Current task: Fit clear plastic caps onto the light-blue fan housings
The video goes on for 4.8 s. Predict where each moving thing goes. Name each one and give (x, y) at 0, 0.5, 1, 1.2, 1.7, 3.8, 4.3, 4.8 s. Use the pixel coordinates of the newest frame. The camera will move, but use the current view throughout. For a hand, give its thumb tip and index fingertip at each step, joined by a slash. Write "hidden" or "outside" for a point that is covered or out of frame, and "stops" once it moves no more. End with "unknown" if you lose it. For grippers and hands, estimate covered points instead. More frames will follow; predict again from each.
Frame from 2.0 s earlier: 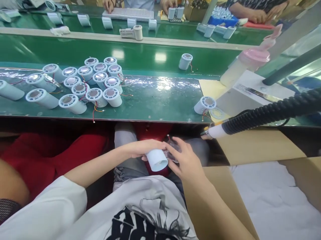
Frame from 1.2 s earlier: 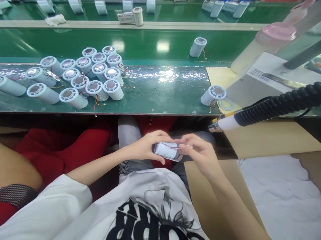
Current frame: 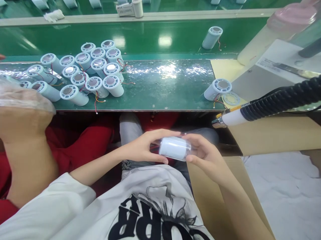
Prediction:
light-blue fan housing: (217, 89) (217, 89) (217, 89) (217, 89) (217, 89) (217, 89) (200, 115) (178, 147)
left hand: (169, 166)/(181, 133) (167, 166)/(180, 135) (168, 169)/(183, 135) (167, 169)/(185, 136) (173, 163)/(181, 134) (242, 51)/(231, 47) (241, 75)/(230, 71) (179, 130)/(184, 141)
right hand: (184, 155)/(182, 139) (186, 143)/(181, 142) (189, 136)/(177, 150) (186, 134)/(174, 156) (187, 152)/(187, 136) unknown

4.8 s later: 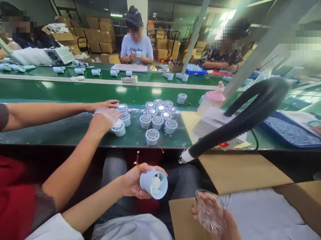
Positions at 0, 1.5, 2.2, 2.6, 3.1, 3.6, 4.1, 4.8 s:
light-blue fan housing: (154, 183) (153, 188) (161, 191) (162, 187) (160, 192) (178, 171) (175, 164) (159, 193)
clear plastic cap: (210, 212) (169, 187) (168, 193) (168, 188) (165, 193) (181, 174) (178, 166) (164, 195)
left hand: (154, 166)/(161, 178) (160, 190)/(163, 181) (161, 211)/(170, 180) (163, 202)/(169, 177) (156, 211)/(166, 176) (177, 177)/(180, 160) (175, 168)/(176, 153) (151, 215)/(164, 176)
right hand: (221, 203)/(197, 196) (165, 195)/(164, 195) (172, 189)/(174, 199) (171, 201)/(168, 188) (167, 208)/(167, 186) (179, 185)/(185, 174) (177, 175)/(183, 165) (167, 211)/(169, 187)

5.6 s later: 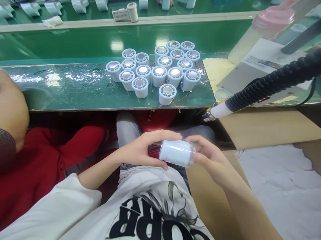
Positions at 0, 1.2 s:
left hand: (166, 170)/(184, 138) (168, 162)/(177, 134)
right hand: (191, 151)/(185, 143) (185, 163)/(184, 139)

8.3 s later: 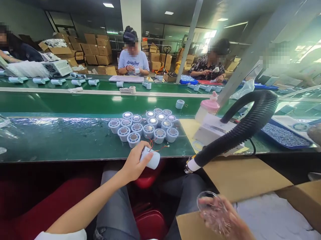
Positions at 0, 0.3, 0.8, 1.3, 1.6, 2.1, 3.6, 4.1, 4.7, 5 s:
light-blue fan housing: (150, 158) (152, 192) (158, 194) (161, 198) (162, 204) (165, 208) (167, 215) (161, 209) (160, 215) (160, 213)
clear plastic cap: (214, 212) (177, 195) (169, 199) (167, 200) (168, 206) (170, 209) (173, 217) (178, 212) (187, 216) (188, 215)
left hand: (152, 151)/(151, 151) (158, 173)/(162, 184) (166, 215)/(165, 182) (163, 216)/(165, 183) (162, 227)/(168, 185) (160, 238)/(169, 187) outside/(170, 193) (156, 230)/(165, 196) (156, 231)/(168, 233) (159, 232)/(169, 212)
right hand: (230, 214)/(214, 210) (175, 203)/(168, 183) (171, 191)/(172, 204) (169, 218)/(167, 195) (171, 224)/(170, 197) (174, 221)/(172, 196) (176, 205)/(177, 206) (180, 197)/(178, 201) (190, 199)/(185, 202) (191, 199)/(184, 201)

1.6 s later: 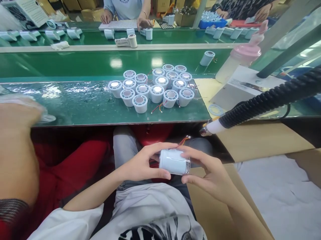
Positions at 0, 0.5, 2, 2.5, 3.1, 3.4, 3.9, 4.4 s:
light-blue fan housing: (173, 162) (176, 166) (179, 171) (172, 167) (171, 171) (171, 169) (180, 174) (180, 174)
clear plastic cap: (179, 163) (182, 166) (185, 173) (190, 169) (200, 172) (201, 172) (186, 175) (186, 176)
left hand: (173, 180)/(179, 146) (170, 187)/(180, 148) (169, 193)/(183, 153) (167, 182)/(177, 156) (167, 183)/(179, 185) (170, 183)/(182, 170) (172, 198)/(186, 160) (171, 193)/(187, 167)
right hand: (181, 177)/(181, 156) (186, 176)/(184, 155) (191, 164)/(189, 164) (194, 156)/(189, 160) (207, 158)/(197, 160) (208, 159)/(196, 160) (193, 160)/(188, 161) (190, 154)/(181, 168)

